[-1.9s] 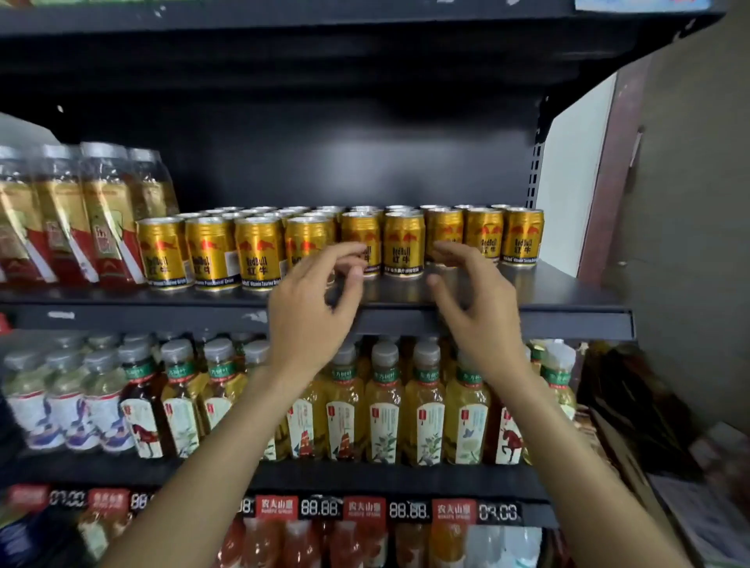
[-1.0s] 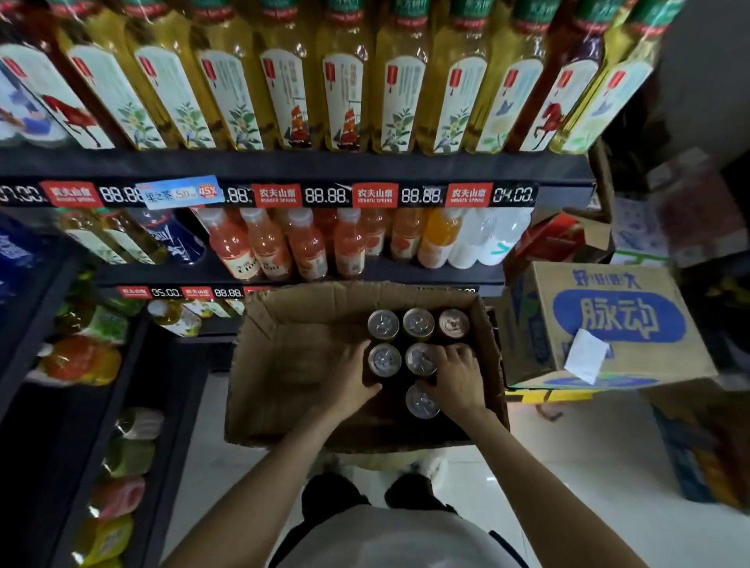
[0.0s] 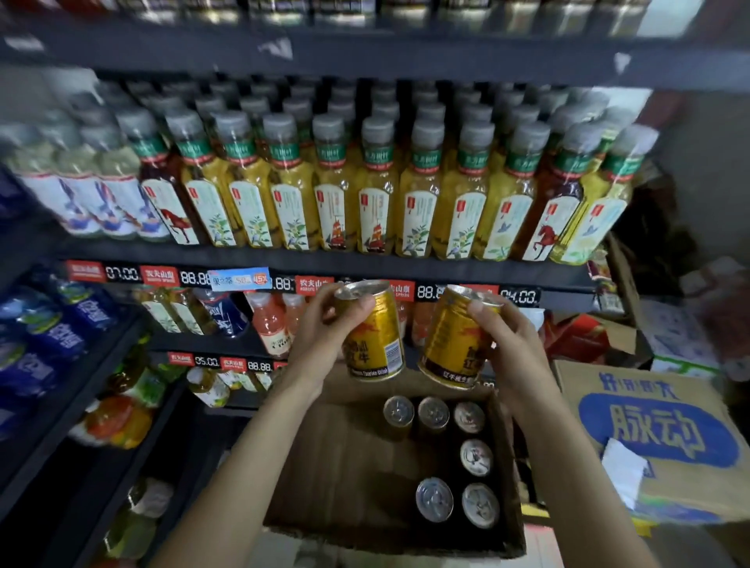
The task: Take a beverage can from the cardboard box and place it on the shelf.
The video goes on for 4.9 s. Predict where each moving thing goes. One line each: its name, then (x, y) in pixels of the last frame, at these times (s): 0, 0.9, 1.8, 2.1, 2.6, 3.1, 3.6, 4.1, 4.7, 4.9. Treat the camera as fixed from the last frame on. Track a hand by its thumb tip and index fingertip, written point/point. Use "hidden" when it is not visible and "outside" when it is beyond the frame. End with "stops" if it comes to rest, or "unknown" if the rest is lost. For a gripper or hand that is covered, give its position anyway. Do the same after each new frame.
gold Red Bull can: (371, 331) outside outside outside outside stops
gold Red Bull can: (458, 337) outside outside outside outside stops
gold Red Bull can: (398, 416) (398, 416) (398, 416) (398, 416) (398, 416) (398, 416) (398, 416) (389, 406) (416, 346) (447, 278)
gold Red Bull can: (432, 416) (432, 416) (432, 416) (432, 416) (432, 416) (432, 416) (432, 416) (441, 415) (489, 355) (533, 297)
left hand: (374, 304)/(361, 287) outside outside outside outside (459, 308)/(457, 304) (404, 431)/(387, 393) (408, 421)/(389, 395) (436, 328)/(409, 304) (477, 253)/(443, 232)
right hand: (462, 305)/(465, 294) outside outside outside outside (523, 346)/(523, 334) (432, 438)/(443, 400) (426, 430)/(456, 402) (491, 334)/(485, 318) (521, 271)/(520, 249)

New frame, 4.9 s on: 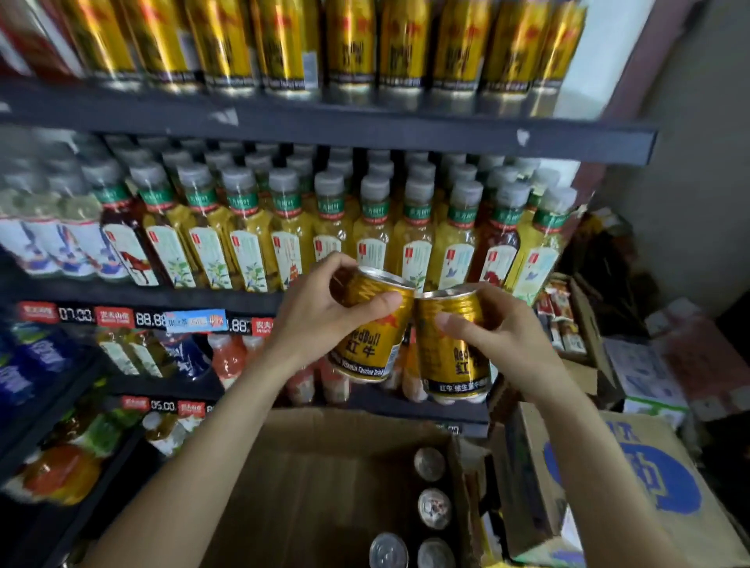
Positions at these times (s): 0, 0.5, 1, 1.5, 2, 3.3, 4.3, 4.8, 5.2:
gold Red Bull can: (371, 324) (448, 69) (393, 53) (374, 50) (347, 48) hidden hidden (347, 46) (347, 46)
gold Red Bull can: (452, 343) (557, 71) (459, 52) (433, 55) (405, 52) hidden hidden (413, 38) (413, 38)
gold Red Bull can: (388, 552) hidden hidden hidden hidden (388, 557) (333, 447) (370, 304) (492, 71)
gold Red Bull can: (434, 508) hidden hidden hidden hidden (426, 508) (411, 453) (477, 309) (595, 85)
left hand: (393, 302)/(371, 281) outside/(435, 14) (414, 2)/outside (388, 76)/outside (363, 73)/outside outside/(387, 523) (336, 439)/(322, 416) (390, 267)/(381, 252) outside
right hand: (436, 319)/(443, 297) (554, 8)/(542, 31) outside (417, 55)/outside (388, 53)/outside (437, 511)/(430, 498) (425, 445)/(430, 426) (495, 282)/(469, 270) (637, 33)/(593, 32)

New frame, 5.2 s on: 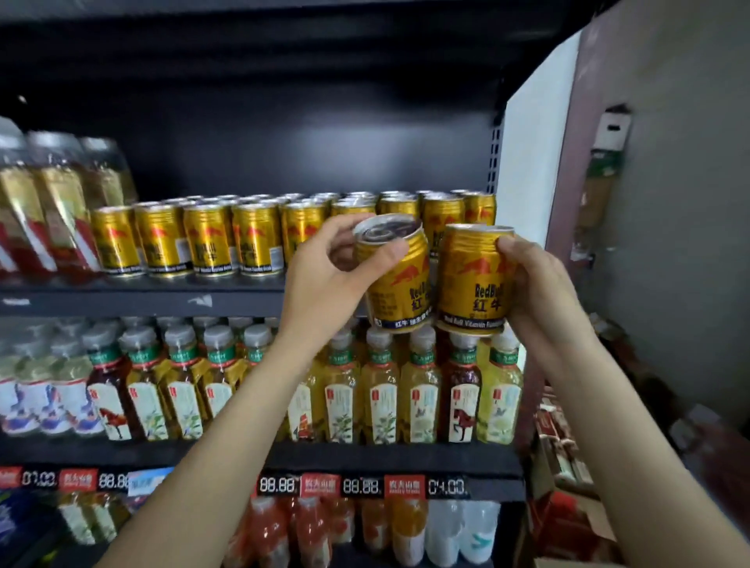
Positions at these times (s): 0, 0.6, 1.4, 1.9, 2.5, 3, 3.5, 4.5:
gold Red Bull can: (394, 273) (421, 245) (402, 239) (401, 240) (400, 233) stops
gold Red Bull can: (475, 279) (472, 243) (450, 237) stops
left hand: (401, 242)/(381, 214) (431, 215)/(416, 186) (416, 253)/(403, 195) (416, 255)/(400, 196) (413, 239)/(398, 197) (383, 444)/(395, 441) outside outside
right hand: (494, 245)/(470, 239) (481, 214)/(478, 202) (433, 244)/(472, 198) (435, 252)/(466, 197) (436, 255)/(481, 193) (477, 486)/(468, 467) outside outside

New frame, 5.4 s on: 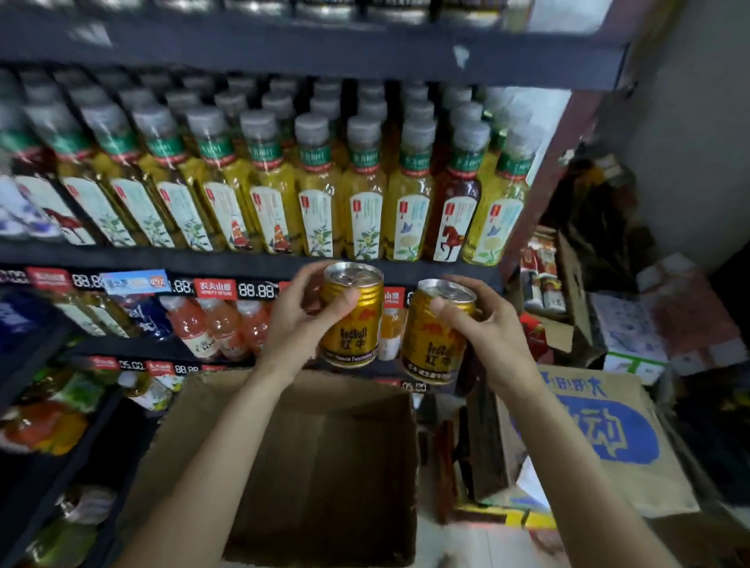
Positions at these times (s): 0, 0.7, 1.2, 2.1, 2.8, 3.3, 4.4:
gold Red Bull can: (350, 315) outside outside outside outside outside outside
gold Red Bull can: (437, 331) outside outside outside hidden hidden hidden
left hand: (362, 299)/(346, 267) outside outside outside outside outside outside
right hand: (436, 304)/(438, 278) outside outside outside outside outside outside

